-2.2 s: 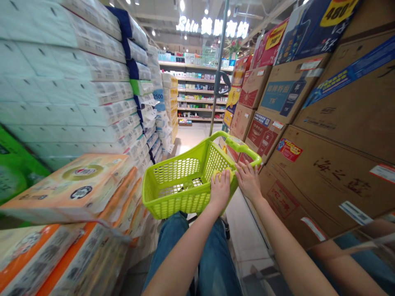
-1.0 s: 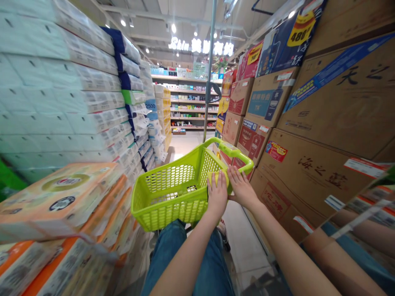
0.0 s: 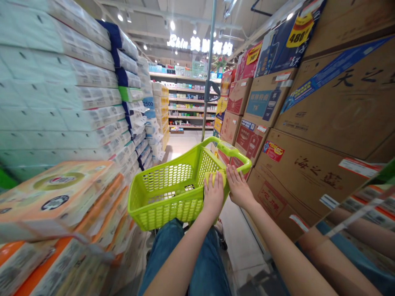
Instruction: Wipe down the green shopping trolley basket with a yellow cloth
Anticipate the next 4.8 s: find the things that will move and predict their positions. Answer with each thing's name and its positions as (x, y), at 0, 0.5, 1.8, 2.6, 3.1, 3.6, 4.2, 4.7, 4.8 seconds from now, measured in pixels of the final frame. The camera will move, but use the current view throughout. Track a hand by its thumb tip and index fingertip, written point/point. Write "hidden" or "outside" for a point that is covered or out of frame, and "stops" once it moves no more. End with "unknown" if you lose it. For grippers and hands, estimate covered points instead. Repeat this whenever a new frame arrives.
yellow cloth: (214, 178) (175, 193) (216, 178) (198, 186) (191, 189) (195, 187) (188, 191) (206, 183) (212, 179)
left hand: (217, 190)/(222, 174) (179, 205)/(183, 188) (218, 189)/(222, 174) (202, 197)/(205, 180) (195, 200)/(199, 185) (201, 196)/(203, 181) (191, 201)/(195, 186) (212, 191)/(213, 176) (217, 187)/(218, 173)

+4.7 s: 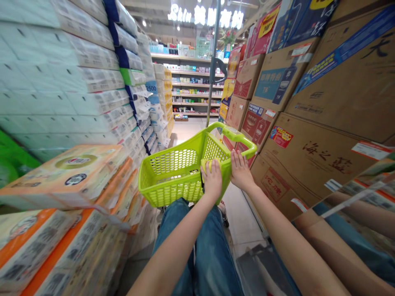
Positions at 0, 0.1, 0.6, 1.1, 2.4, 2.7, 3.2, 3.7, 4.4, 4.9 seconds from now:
yellow cloth: (210, 166) (216, 163) (179, 177) (216, 163) (217, 163) (192, 173) (190, 173) (213, 164) (194, 172) (214, 163)
left hand: (215, 174)/(217, 160) (221, 171)/(222, 158) (183, 187)/(187, 173) (221, 171)/(222, 159) (224, 171)/(224, 159) (196, 183)/(199, 169) (195, 183)/(198, 169) (217, 174)/(219, 162) (201, 182)/(203, 168) (220, 174)/(222, 162)

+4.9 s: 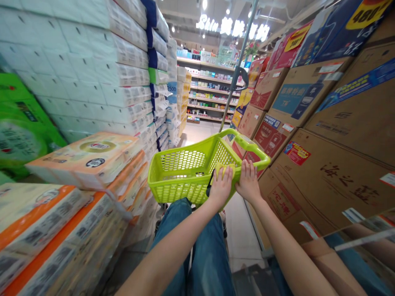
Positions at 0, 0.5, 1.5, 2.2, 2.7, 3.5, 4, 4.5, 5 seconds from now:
yellow cloth: (225, 169) (188, 178) (190, 176) (231, 168) (189, 177) (209, 174) (189, 177) (230, 169) (183, 179)
left hand: (229, 181)/(232, 169) (191, 189)/(196, 176) (192, 188)/(197, 175) (238, 178)/(240, 166) (192, 188)/(196, 175) (211, 185)/(215, 172) (193, 187)/(197, 174) (235, 179)/(238, 168) (186, 192)/(192, 178)

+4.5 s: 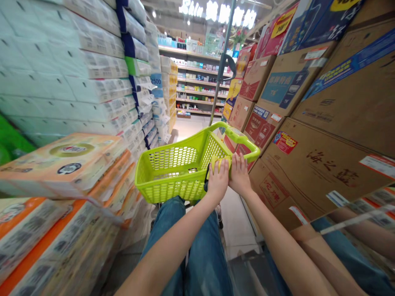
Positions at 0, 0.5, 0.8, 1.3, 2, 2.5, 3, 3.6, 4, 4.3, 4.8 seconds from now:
green shopping trolley: (186, 167) (188, 166) (188, 166) (187, 166) (188, 166) (187, 167) (186, 167) (183, 165) (186, 164) (182, 163) (174, 164)
yellow cloth: (220, 163) (172, 177) (193, 172) (211, 167) (181, 174) (218, 163) (198, 170) (193, 170) (181, 163) (176, 163) (212, 164)
left hand: (226, 173)/(228, 161) (176, 190)/(181, 175) (199, 184)/(203, 169) (214, 179)/(218, 166) (186, 186)/(190, 171) (223, 174)/(227, 162) (198, 181)/(205, 167) (188, 180)/(197, 166) (177, 171)/(185, 159) (171, 171)/(179, 159) (209, 185)/(219, 163)
right hand: (229, 173)/(233, 155) (229, 176)/(233, 155) (229, 175)/(234, 155) (229, 175)/(233, 155) (226, 173)/(234, 154) (227, 172)/(234, 154) (238, 164)/(234, 153) (253, 155)/(247, 154) (239, 167)/(231, 159) (235, 174)/(228, 160) (228, 172)/(221, 158)

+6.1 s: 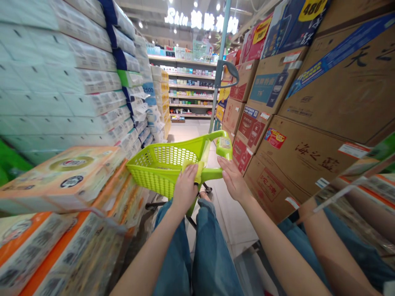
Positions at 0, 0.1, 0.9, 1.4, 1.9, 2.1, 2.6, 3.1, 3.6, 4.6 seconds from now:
yellow cloth: (193, 170) (176, 171) (194, 169) (182, 169) (188, 169) (168, 168) (206, 163) (181, 167) (209, 163) (180, 175)
left hand: (190, 185)/(198, 165) (176, 184)/(182, 167) (189, 179)/(198, 165) (181, 176)/(188, 166) (183, 180)/(192, 165) (168, 178)/(175, 165) (208, 173)/(214, 165) (180, 176)/(186, 164) (212, 174)/(217, 163) (180, 182)/(185, 174)
right hand: (224, 172)/(217, 158) (224, 172)/(217, 158) (223, 172)/(216, 158) (222, 173)/(216, 158) (222, 173)/(216, 159) (221, 173)/(214, 159) (225, 172)/(220, 158) (224, 171)/(220, 157) (224, 172)/(219, 157) (231, 169)/(224, 160)

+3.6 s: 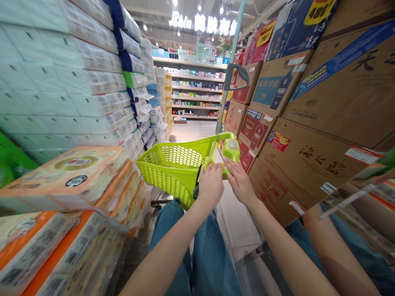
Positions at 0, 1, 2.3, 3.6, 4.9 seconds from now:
green shopping trolley: (183, 169) (176, 176) stops
yellow cloth: (213, 165) (183, 177) (184, 180) (171, 182) (195, 181)
left hand: (216, 176)/(221, 165) (183, 184)/(188, 175) (184, 196)/(191, 176) (173, 198)/(178, 178) (198, 200)/(204, 175)
right hand: (228, 175)/(224, 159) (236, 172)/(229, 162) (241, 173)/(233, 161) (229, 191)/(240, 166) (231, 191)/(240, 167)

